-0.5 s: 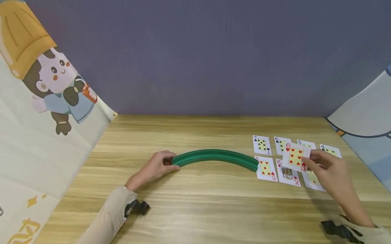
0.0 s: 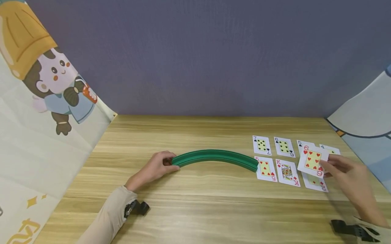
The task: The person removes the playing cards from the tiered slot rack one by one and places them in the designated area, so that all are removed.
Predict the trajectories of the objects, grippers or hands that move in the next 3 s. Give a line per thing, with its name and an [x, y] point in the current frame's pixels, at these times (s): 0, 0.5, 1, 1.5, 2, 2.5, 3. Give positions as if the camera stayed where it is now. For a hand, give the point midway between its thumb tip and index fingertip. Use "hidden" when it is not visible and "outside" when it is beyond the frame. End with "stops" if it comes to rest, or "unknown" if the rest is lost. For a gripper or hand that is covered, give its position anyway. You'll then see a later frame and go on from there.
six of hearts playing card: [313, 161] [321, 166] [331, 168] [339, 179] [339, 180] stops
right hand: [328, 160] [337, 164] [346, 167] [356, 176] [356, 179] [354, 186] [367, 177]

